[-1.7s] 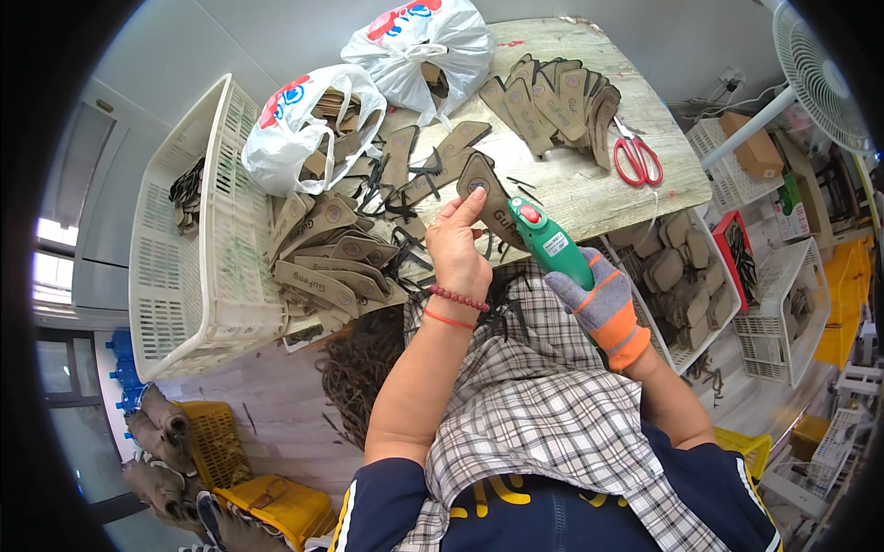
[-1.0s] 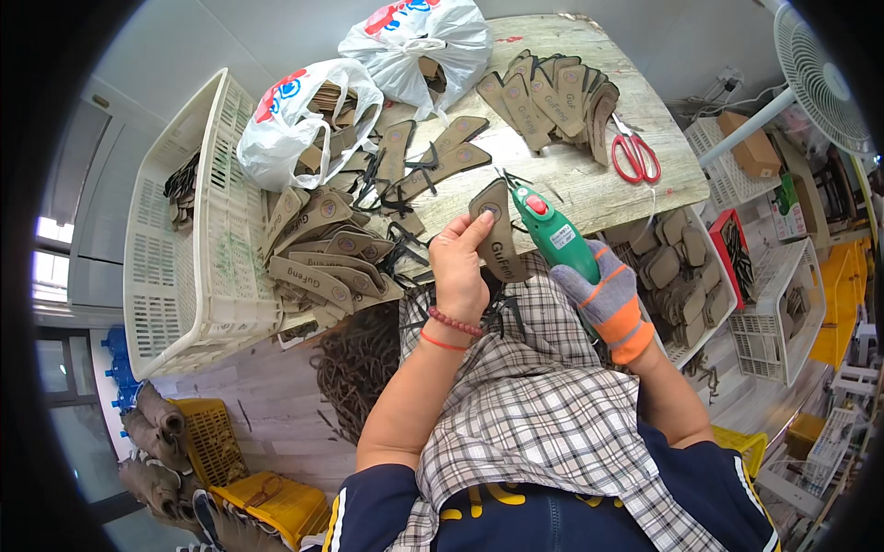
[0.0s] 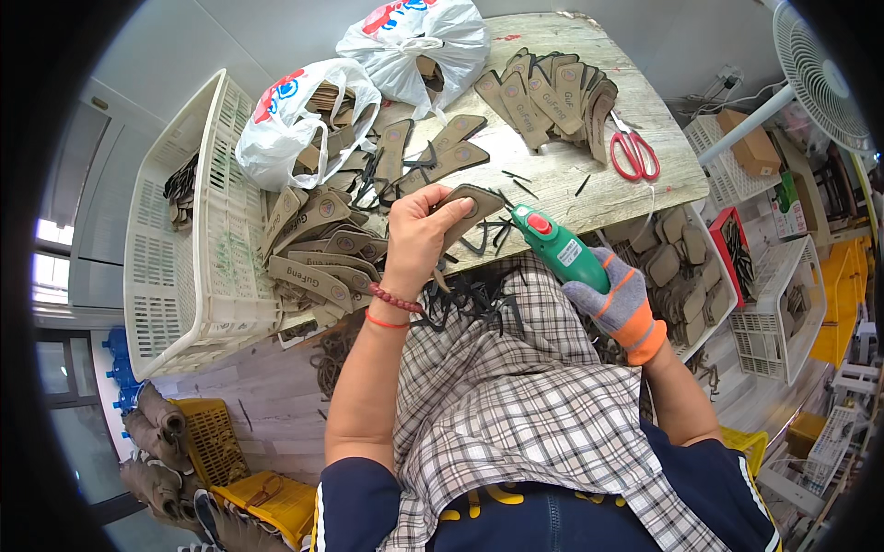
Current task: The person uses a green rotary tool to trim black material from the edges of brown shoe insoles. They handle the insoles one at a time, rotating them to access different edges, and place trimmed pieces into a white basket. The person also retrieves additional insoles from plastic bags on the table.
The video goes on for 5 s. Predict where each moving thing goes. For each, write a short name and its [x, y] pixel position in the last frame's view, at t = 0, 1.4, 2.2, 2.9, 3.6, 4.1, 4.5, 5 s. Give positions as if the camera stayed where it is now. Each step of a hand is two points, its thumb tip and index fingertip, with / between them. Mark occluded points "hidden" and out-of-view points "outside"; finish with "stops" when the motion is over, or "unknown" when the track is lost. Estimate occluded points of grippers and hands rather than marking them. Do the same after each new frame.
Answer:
green rotary cutting tool: [561, 248] [554, 260] [566, 244] [573, 235] [552, 229] [557, 223] [564, 235] [570, 248]
brown insole piece: [456, 221] [462, 216] [346, 187] [310, 217] stops
brown insole piece: [439, 167] [439, 167] [439, 167] [443, 174] [496, 191] [518, 235] [489, 228] [470, 216]
left hand: [467, 202]/[472, 202] [470, 219]/[465, 212] [359, 192]/[349, 184] [466, 165]/[467, 153] [482, 178]/[483, 179] [501, 210]/[502, 211] [482, 196]/[484, 194] [480, 201]/[480, 199]
right hand: [564, 291]/[576, 256] [556, 297]/[570, 271] [565, 282]/[580, 260] [572, 271]/[587, 254] [547, 265]/[565, 250] [551, 264]/[568, 244] [560, 274]/[577, 249] [573, 288]/[585, 255]

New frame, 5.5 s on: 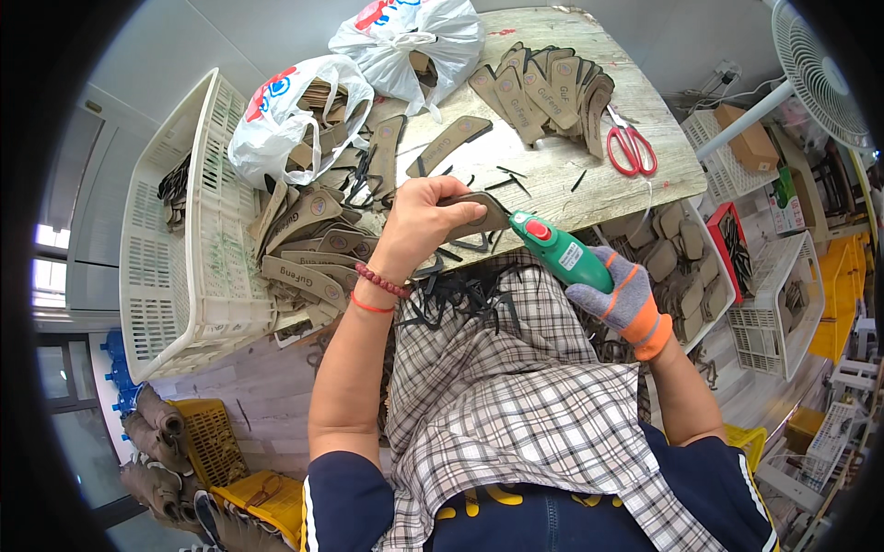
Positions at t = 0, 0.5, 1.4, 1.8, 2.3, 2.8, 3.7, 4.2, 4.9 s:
green rotary cutting tool: [562, 253] [563, 243] [545, 258] [546, 257] [540, 258] [557, 243] [535, 221] [547, 220] [556, 227]
brown insole piece: [467, 218] [424, 164] [447, 206] [441, 208] [451, 211] [250, 201] hidden hidden hidden
brown insole piece: [447, 142] [447, 142] [447, 142] [447, 142] [447, 142] [447, 142] [472, 180] [501, 211] [470, 226]
left hand: [480, 211]/[478, 209] [408, 182]/[403, 179] [475, 214]/[471, 215] [469, 219]/[469, 217] [479, 225]/[481, 223] [287, 181]/[300, 174] [452, 161]/[452, 159] [487, 189]/[490, 185] [473, 193]/[476, 189]
right hand: [568, 294]/[577, 258] [565, 284]/[578, 252] [547, 295]/[562, 268] [551, 295]/[566, 265] [546, 298]/[560, 265] [558, 282]/[573, 256] [533, 259]/[551, 241] [541, 258]/[560, 240] [555, 268]/[572, 245]

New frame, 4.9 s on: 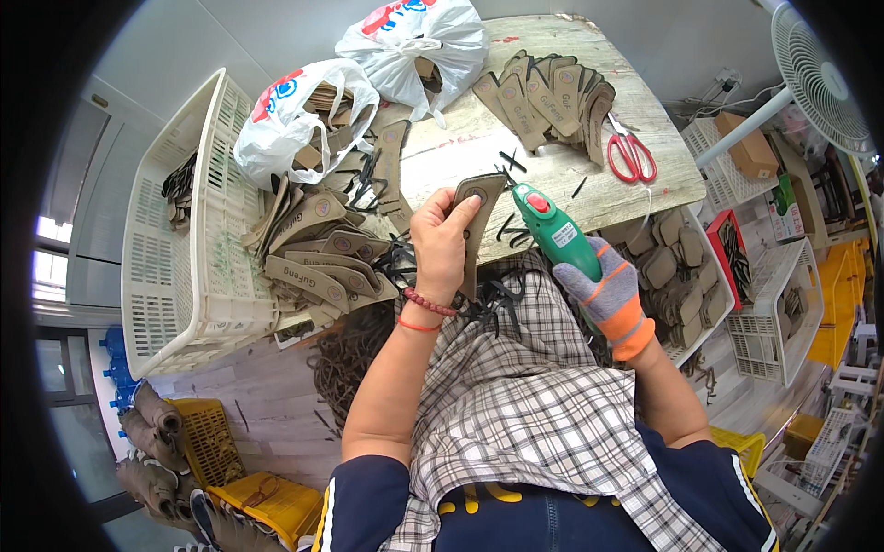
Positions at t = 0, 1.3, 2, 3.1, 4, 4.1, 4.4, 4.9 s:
green rotary cutting tool: [557, 232] [558, 255] [560, 256] [565, 238] [544, 255] [544, 256] [538, 250] [553, 244]
brown insole piece: [474, 228] [465, 222] [461, 219] [429, 194] [443, 197] [446, 198] [451, 206] [269, 235]
left hand: [476, 198]/[479, 193] [480, 216]/[480, 215] [473, 210]/[474, 207] [419, 170]/[414, 165] [474, 213]/[473, 210] [475, 214]/[473, 211] [477, 227]/[474, 222] [383, 152]/[381, 140]
right hand: [555, 272]/[572, 250] [562, 297]/[573, 262] [567, 295]/[577, 267] [565, 276]/[578, 253] [546, 293]/[561, 269] [546, 293]/[561, 270] [542, 289]/[558, 262] [554, 281]/[570, 257]

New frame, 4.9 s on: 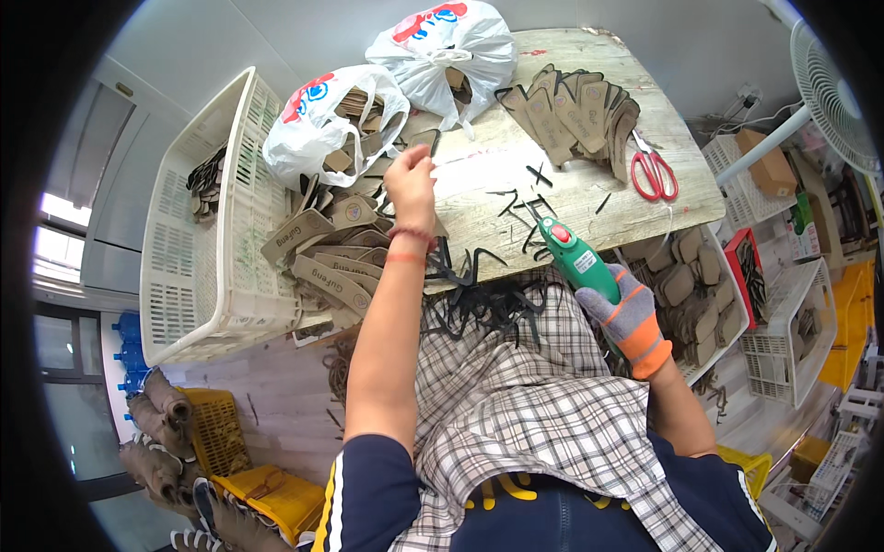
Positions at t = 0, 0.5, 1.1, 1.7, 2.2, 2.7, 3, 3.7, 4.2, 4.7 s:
green rotary cutting tool: [579, 259] [599, 254] [563, 253] [571, 245] [580, 250] [582, 257] [581, 264] [572, 265] [575, 258] [569, 264]
brown insole piece: [420, 149] [514, 219] [509, 210] [531, 233] [507, 247] [489, 231] [488, 228] [505, 254] [486, 226] [472, 203]
left hand: [415, 159]/[414, 146] [507, 205]/[500, 193] [488, 196]/[482, 192] [513, 215]/[512, 217] [498, 214]/[502, 213] [491, 209]/[493, 208] [490, 213]/[489, 211] [510, 236]/[508, 233] [478, 219]/[478, 215] [498, 217]/[495, 210]
right hand: [578, 295]/[593, 273] [595, 287]/[608, 272] [560, 290]/[579, 267] [565, 285]/[582, 266] [576, 289]/[592, 264] [580, 298]/[596, 265] [582, 305]/[596, 269] [578, 307]/[589, 270] [574, 297]/[590, 272] [567, 304]/[585, 276]

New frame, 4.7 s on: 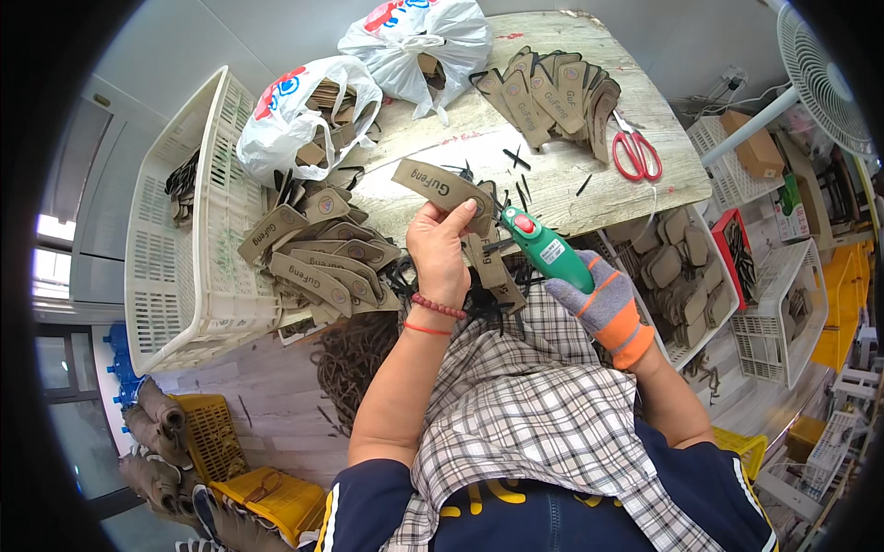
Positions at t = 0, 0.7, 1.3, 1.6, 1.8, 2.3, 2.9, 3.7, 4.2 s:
green rotary cutting tool: [547, 248] [563, 239] [549, 239] [554, 233] [559, 230] [563, 228] [566, 235] [560, 252] [561, 240]
brown insole piece: [442, 190] [289, 202] stops
brown insole piece: [483, 253] [483, 253] [487, 194] [500, 197] [509, 205] [506, 234] [474, 219] [468, 219] [427, 220]
left hand: [471, 203]/[467, 196] [406, 184]/[395, 183] [464, 177]/[463, 175] [479, 182]/[472, 181] [492, 191]/[488, 191] [496, 210]/[497, 207] [474, 198]/[477, 193] [473, 209]/[472, 205] [418, 211]/[414, 211]
right hand: [547, 289]/[565, 260] [561, 278]/[576, 255] [549, 276]/[565, 255] [550, 270]/[566, 252] [553, 268]/[570, 250] [560, 266]/[575, 247] [565, 277]/[581, 249] [567, 296]/[578, 260] [568, 281]/[575, 257]

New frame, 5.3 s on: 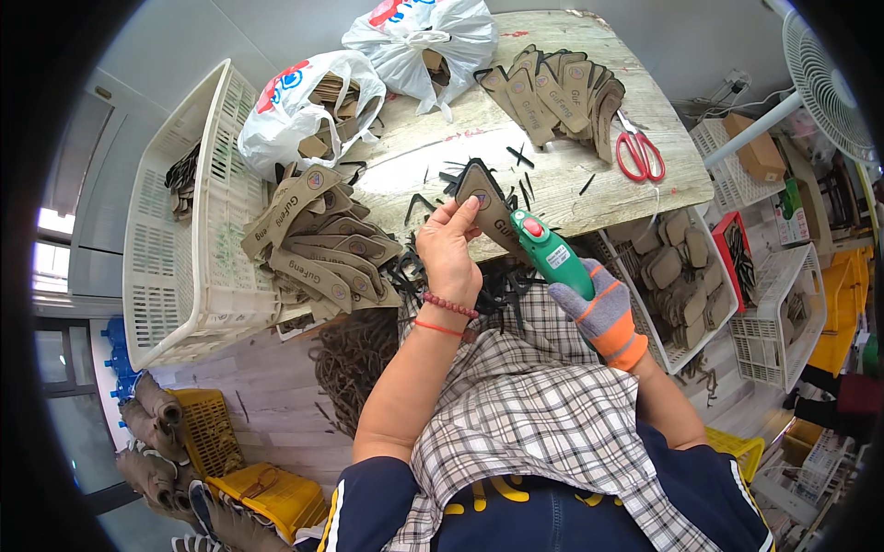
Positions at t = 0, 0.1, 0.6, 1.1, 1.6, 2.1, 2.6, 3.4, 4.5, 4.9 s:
brown insole piece: [492, 210] [496, 212] [519, 242] [495, 220] [516, 235] [488, 254] [467, 229] [484, 251] [450, 206] [441, 206]
left hand: [472, 200]/[471, 199] [476, 202]/[475, 200] [502, 222]/[500, 225] [477, 206]/[474, 206] [499, 221]/[499, 222] [484, 217]/[485, 217] [476, 209]/[477, 209] [503, 234]/[499, 229] [478, 214]/[472, 208] [469, 206]/[461, 203]
right hand: [551, 290]/[567, 269] [552, 288]/[568, 266] [554, 276]/[569, 257] [556, 294]/[576, 264] [554, 282]/[572, 258] [560, 285]/[576, 260] [569, 293]/[581, 262] [566, 297]/[574, 266] [550, 296]/[566, 271] [549, 285]/[566, 265]

